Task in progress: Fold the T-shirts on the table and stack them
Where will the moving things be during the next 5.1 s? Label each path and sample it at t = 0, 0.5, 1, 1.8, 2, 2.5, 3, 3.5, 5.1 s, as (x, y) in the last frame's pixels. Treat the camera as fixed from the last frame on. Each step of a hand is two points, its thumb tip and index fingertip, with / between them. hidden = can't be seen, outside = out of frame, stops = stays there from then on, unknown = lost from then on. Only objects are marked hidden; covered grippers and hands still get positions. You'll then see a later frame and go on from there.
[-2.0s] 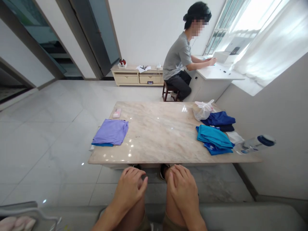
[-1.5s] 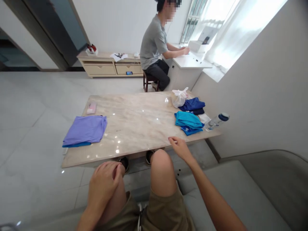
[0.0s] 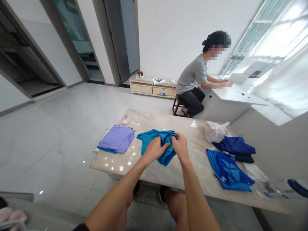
turquoise T-shirt: (160, 141) (168, 148) (164, 151) (159, 151) (160, 146) (165, 140) (167, 159) (161, 141) (151, 156)
left hand: (168, 144)/(165, 143) (168, 142)/(166, 142) (162, 143)/(160, 147) (152, 142)/(152, 140) (155, 140)/(157, 136) (141, 129)/(138, 126) (151, 144)/(149, 143) (143, 136)/(141, 134) (137, 138)/(135, 135)
right hand: (170, 134)/(170, 136) (168, 134)/(168, 140) (167, 141)/(167, 145) (165, 160)/(166, 150) (157, 163)/(158, 152) (187, 145)/(182, 136) (182, 160)/(182, 164) (187, 153)/(179, 149) (173, 159)/(172, 155)

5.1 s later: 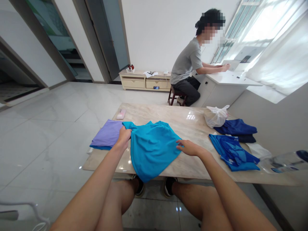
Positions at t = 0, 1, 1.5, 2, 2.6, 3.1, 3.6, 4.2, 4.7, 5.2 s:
turquoise T-shirt: (153, 148) (159, 151) (159, 152) (159, 154) (157, 156) (155, 156) (162, 157) (163, 154) stops
left hand: (134, 129)/(132, 127) (148, 154)/(146, 145) (146, 153)/(144, 151) (156, 146)/(154, 145) (179, 145)/(173, 139) (168, 139)/(170, 134) (173, 143)/(168, 123) (163, 130)/(160, 131) (155, 122)/(154, 126) (164, 136)/(158, 140)
right hand: (177, 147)/(175, 143) (182, 145)/(186, 146) (175, 144)/(178, 148) unknown

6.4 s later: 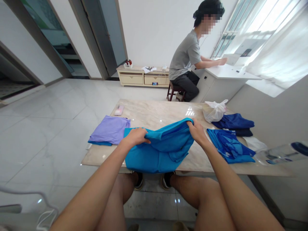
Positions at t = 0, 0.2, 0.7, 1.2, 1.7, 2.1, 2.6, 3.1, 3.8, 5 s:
turquoise T-shirt: (158, 148) (157, 153) (174, 185) (166, 134) (161, 142) (160, 137) (162, 133) stops
left hand: (148, 142)/(145, 140) (133, 140)/(137, 139) (70, 148)/(84, 148) (118, 91)/(119, 94) (149, 135)/(147, 128) (149, 122)/(147, 117) (145, 160)/(149, 165) (168, 189)/(172, 183) (190, 191)/(189, 189) (140, 188)/(148, 186)
right hand: (186, 121)/(187, 126) (184, 142)/(182, 138) (253, 148)/(233, 136) (210, 99)/(208, 102) (170, 137)/(173, 131) (168, 121)/(170, 117) (189, 164)/(181, 160) (196, 191)/(189, 185) (219, 199)/(207, 188) (179, 186)/(171, 180)

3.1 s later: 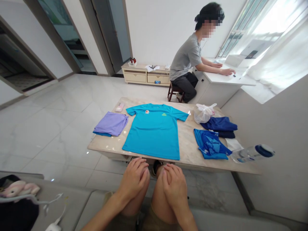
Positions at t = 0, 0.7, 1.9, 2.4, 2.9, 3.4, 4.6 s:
turquoise T-shirt: (154, 130) (154, 130) (154, 130) (154, 130) (152, 133) (153, 136) (153, 136)
left hand: (145, 169)/(149, 166) (161, 173)/(162, 172) (124, 166)/(131, 166) (130, 146)/(133, 142) (129, 149)/(129, 152) (139, 139)/(140, 133) (139, 141)/(139, 133)
right hand: (165, 172)/(162, 169) (180, 179)/(175, 172) (152, 167)/(149, 164) (170, 156)/(170, 152) (174, 159)/(172, 161) (164, 144)/(168, 138) (166, 145)/(169, 138)

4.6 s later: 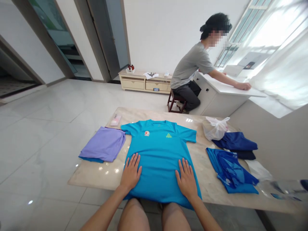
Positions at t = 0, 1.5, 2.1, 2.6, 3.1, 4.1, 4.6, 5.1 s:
turquoise T-shirt: (159, 159) (159, 159) (159, 159) (159, 159) (159, 159) (159, 159) (159, 159) (158, 167)
left hand: (141, 166)/(141, 154) (139, 172)/(141, 161) stops
right hand: (176, 171)/(178, 160) (177, 175)/(179, 164) (177, 175)/(179, 164) (177, 175)/(179, 164) (177, 175)/(179, 164) (177, 175)/(179, 164) (177, 175)/(179, 164) (185, 184)/(186, 183)

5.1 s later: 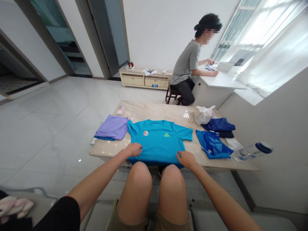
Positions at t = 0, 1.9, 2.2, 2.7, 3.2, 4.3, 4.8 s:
left hand: (141, 150)/(141, 150) (130, 127)/(127, 129) (124, 129)/(121, 131) (142, 122)/(143, 123) (150, 136)/(149, 128) (144, 134)/(141, 132) (145, 119)/(144, 119)
right hand: (177, 154)/(178, 155) (195, 133)/(196, 136) (197, 134)/(199, 136) (179, 127)/(176, 130) (168, 137)/(169, 129) (173, 137)/(175, 135) (174, 122)/(175, 121)

